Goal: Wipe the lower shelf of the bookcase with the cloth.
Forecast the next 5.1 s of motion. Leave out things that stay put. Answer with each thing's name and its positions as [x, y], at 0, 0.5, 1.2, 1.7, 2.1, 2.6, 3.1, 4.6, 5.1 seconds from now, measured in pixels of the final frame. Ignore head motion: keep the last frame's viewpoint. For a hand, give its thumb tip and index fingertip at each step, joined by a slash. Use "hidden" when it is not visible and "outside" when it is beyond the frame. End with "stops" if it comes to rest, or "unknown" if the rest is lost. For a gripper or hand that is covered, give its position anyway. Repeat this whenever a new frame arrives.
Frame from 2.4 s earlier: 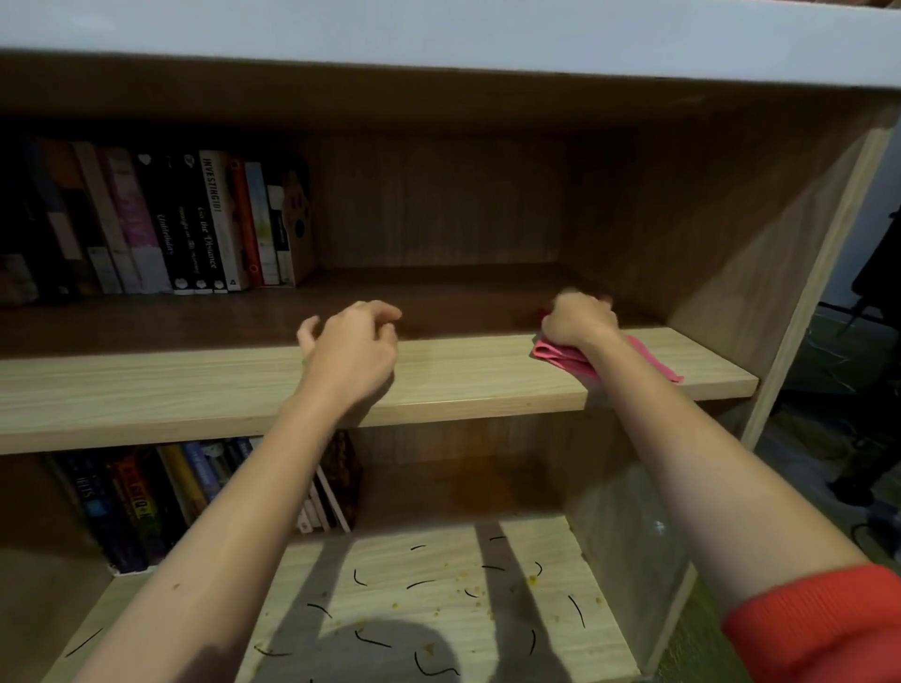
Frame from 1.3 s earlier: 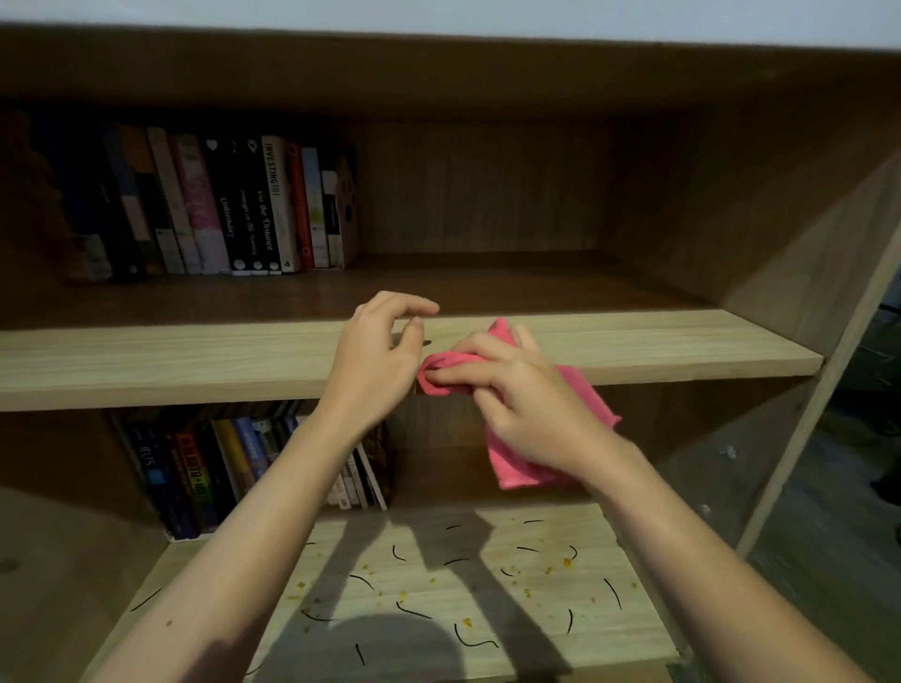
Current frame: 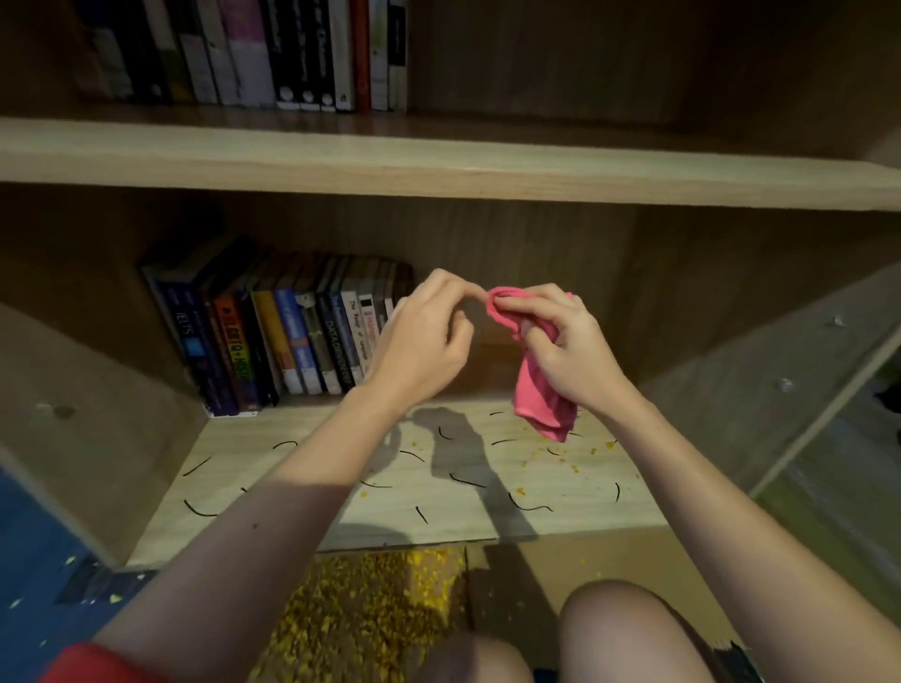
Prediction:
pink cloth: [535, 366] [571, 466] [631, 524] [669, 505] [668, 496] [643, 479] [621, 482] [613, 445] [611, 434]
left hand: [462, 307]/[485, 294] [504, 458]/[508, 438] [575, 487]/[571, 473] [602, 503]/[597, 486] [619, 510]/[607, 472] [613, 526]/[589, 467] [600, 527]/[574, 474] [567, 477]/[551, 445] [567, 462]/[541, 435]
right hand: [523, 323]/[490, 298] [553, 453]/[565, 403] [616, 495]/[603, 469] [657, 481]/[654, 469] [656, 488]/[673, 461] [646, 471]/[642, 444] [626, 475]/[617, 449] [610, 444]/[603, 429] [616, 436]/[603, 420]

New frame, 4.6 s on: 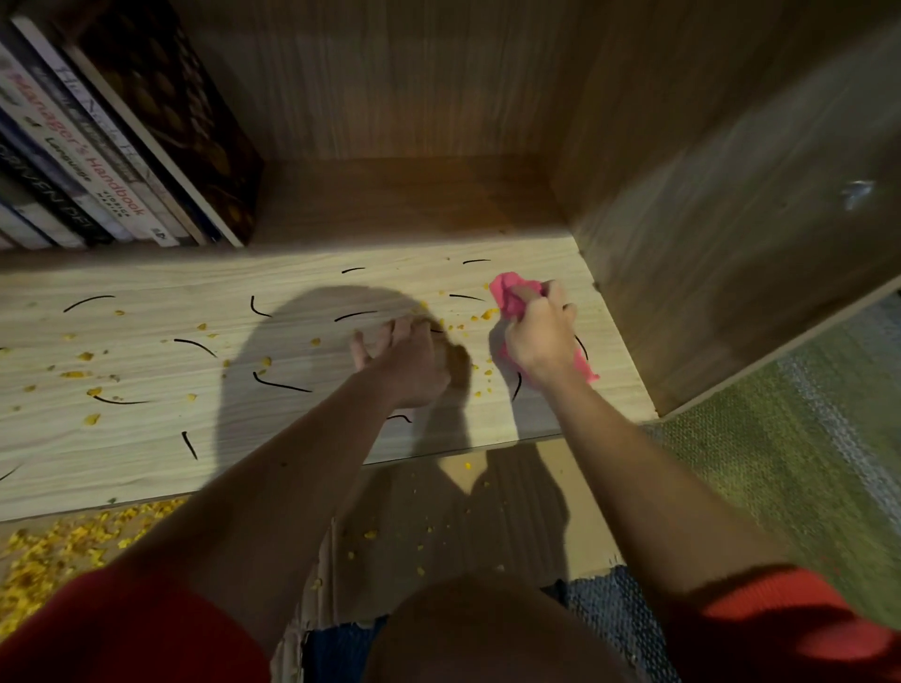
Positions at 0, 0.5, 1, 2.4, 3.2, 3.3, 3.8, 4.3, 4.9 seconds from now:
pink cloth: [524, 313] [524, 296] [476, 298] [426, 324] [487, 353] [473, 367] [429, 382] [299, 434] [289, 428]
left hand: [443, 368]/[429, 318] [446, 345]/[415, 302] [467, 346]/[426, 293] [414, 354]/[407, 307] [349, 459]/[310, 365] [338, 454]/[300, 371] [287, 468]/[267, 403] [278, 493]/[264, 419] [258, 471]/[236, 393]
right hand: [519, 313]/[513, 289] [530, 300]/[515, 274] [483, 289]/[467, 266] [451, 322]/[423, 308] [487, 352]/[472, 320] [475, 370]/[462, 340] [429, 372]/[414, 341] [320, 428]/[287, 388] [303, 426]/[265, 384]

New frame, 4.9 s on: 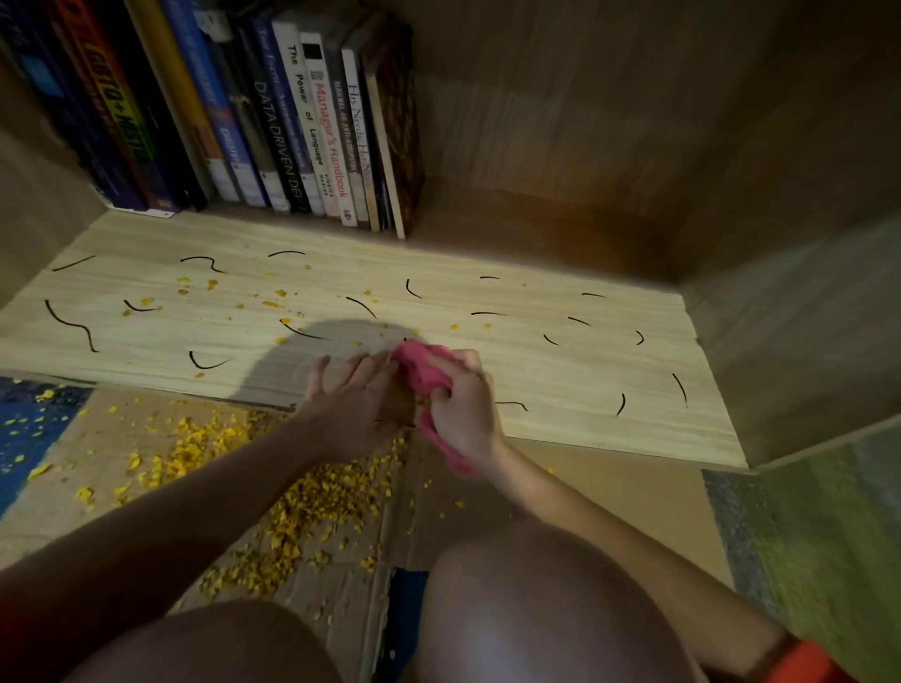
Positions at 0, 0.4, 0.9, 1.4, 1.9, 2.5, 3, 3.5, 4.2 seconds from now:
pink cloth: [432, 387] [460, 379] [362, 434] [352, 441] [387, 374] [359, 414] [380, 412] [505, 336] [332, 430]
left hand: [406, 413]/[398, 348] [341, 423]/[329, 359] [301, 425]/[306, 344] [282, 447]/[300, 372] [284, 437]/[289, 366] [296, 425]/[308, 356] [320, 391]/[329, 346] [371, 384]/[359, 325] [288, 402]/[295, 353]
right hand: [446, 388]/[421, 347] [464, 378]/[457, 345] [376, 420]/[354, 389] [368, 445]/[347, 418] [409, 374]/[392, 343] [373, 419]/[350, 395] [401, 408]/[378, 383] [517, 321]/[512, 305] [333, 428]/[316, 412]

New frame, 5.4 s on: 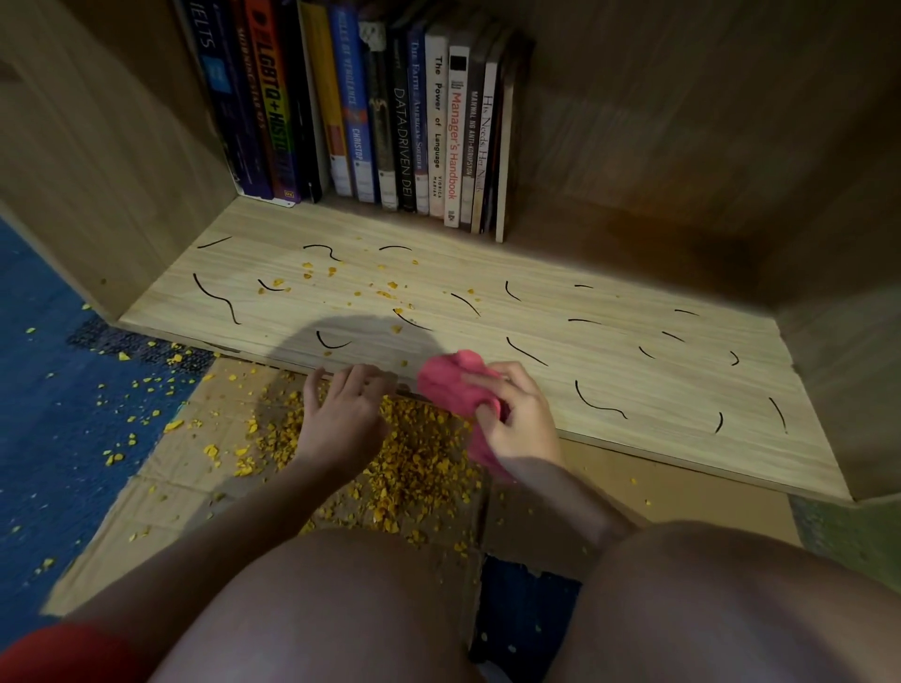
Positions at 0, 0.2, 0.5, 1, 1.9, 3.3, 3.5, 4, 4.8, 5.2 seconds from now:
pink cloth: [463, 397] [448, 357] [409, 403] [449, 427] [457, 379] [362, 382] [376, 402] [389, 394] [379, 370] [371, 357]
left hand: [383, 412]/[390, 376] [384, 400]/[371, 337] [364, 402]/[348, 334] [382, 414]/[404, 364] [388, 396]/[406, 344] [314, 330]/[306, 284] [309, 349]/[312, 302] [289, 439]/[285, 404] [255, 545]/[266, 424] [272, 487]/[284, 489]
right hand: [479, 398]/[457, 376] [462, 350]/[441, 327] [419, 414]/[402, 400] [472, 433]/[448, 411] [480, 378]/[457, 365] [380, 381]/[355, 378] [391, 390]/[365, 388] [408, 389]/[390, 368] [395, 373]/[377, 352] [385, 361]/[371, 338]

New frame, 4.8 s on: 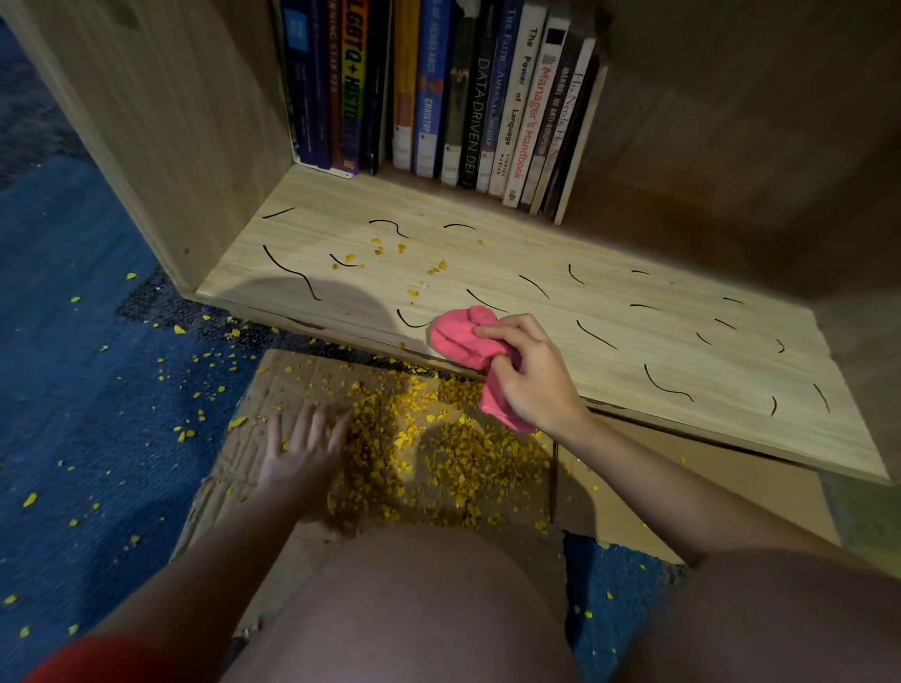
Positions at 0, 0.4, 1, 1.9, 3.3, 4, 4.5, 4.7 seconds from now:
pink cloth: [476, 351] [461, 338] [419, 376] [430, 350] [393, 372] [380, 301] [320, 257] [318, 305]
left hand: [339, 520]/[342, 402] [357, 464]/[365, 466] [395, 384]/[375, 397] [372, 314]/[383, 300] [321, 315]/[305, 283] [300, 317]/[274, 263] [285, 318]/[261, 280] [270, 317]/[261, 280]
right hand: [495, 354]/[471, 332] [478, 342]/[460, 318] [431, 371]/[408, 361] [446, 343]/[421, 329] [422, 362]/[389, 354] [396, 293]/[373, 281] [332, 257]/[306, 243] [336, 304]/[315, 296]

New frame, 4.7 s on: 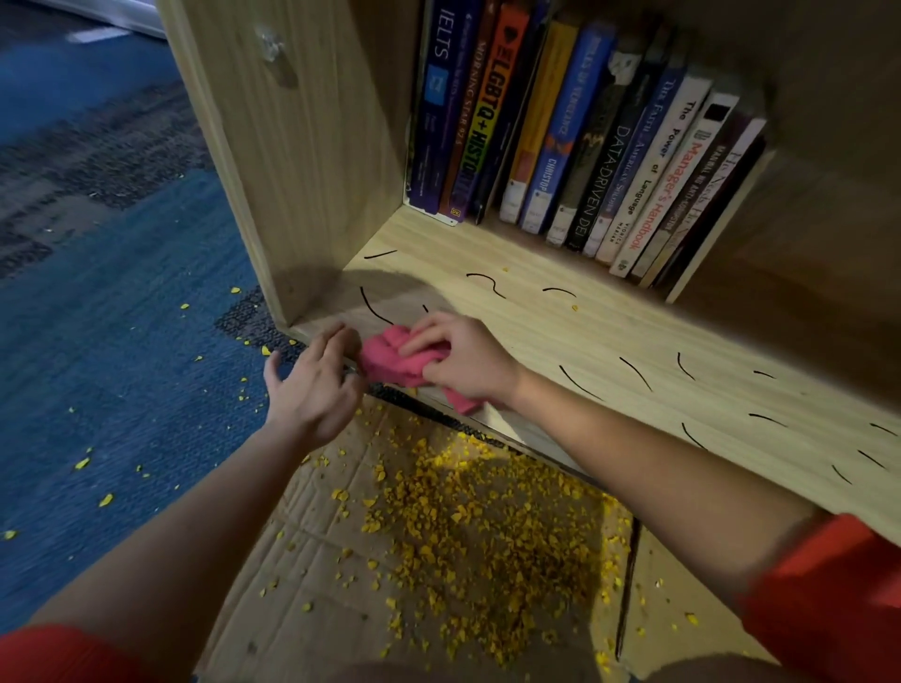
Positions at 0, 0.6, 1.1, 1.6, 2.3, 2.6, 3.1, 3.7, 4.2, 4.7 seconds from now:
pink cloth: [404, 362] [473, 456] [507, 462] [520, 453] [554, 395] [572, 341] [625, 311] [592, 305] [533, 309] [511, 274]
left hand: [356, 371]/[353, 324] [412, 420]/[416, 372] [441, 429]/[454, 383] [441, 434]/[456, 384] [483, 380]/[486, 350] [490, 350]/[490, 320] [468, 333]/[468, 309] [470, 339]/[472, 316] [472, 343]/[476, 313] [462, 336]/[472, 312]
right hand: [422, 364]/[402, 351] [496, 472]/[464, 457] [529, 483]/[502, 460] [542, 469]/[519, 443] [571, 393]/[551, 367] [593, 336]/[576, 312] [638, 295]/[632, 291] [615, 290]/[604, 278] [554, 298]/[537, 288] [529, 278]/[506, 267]

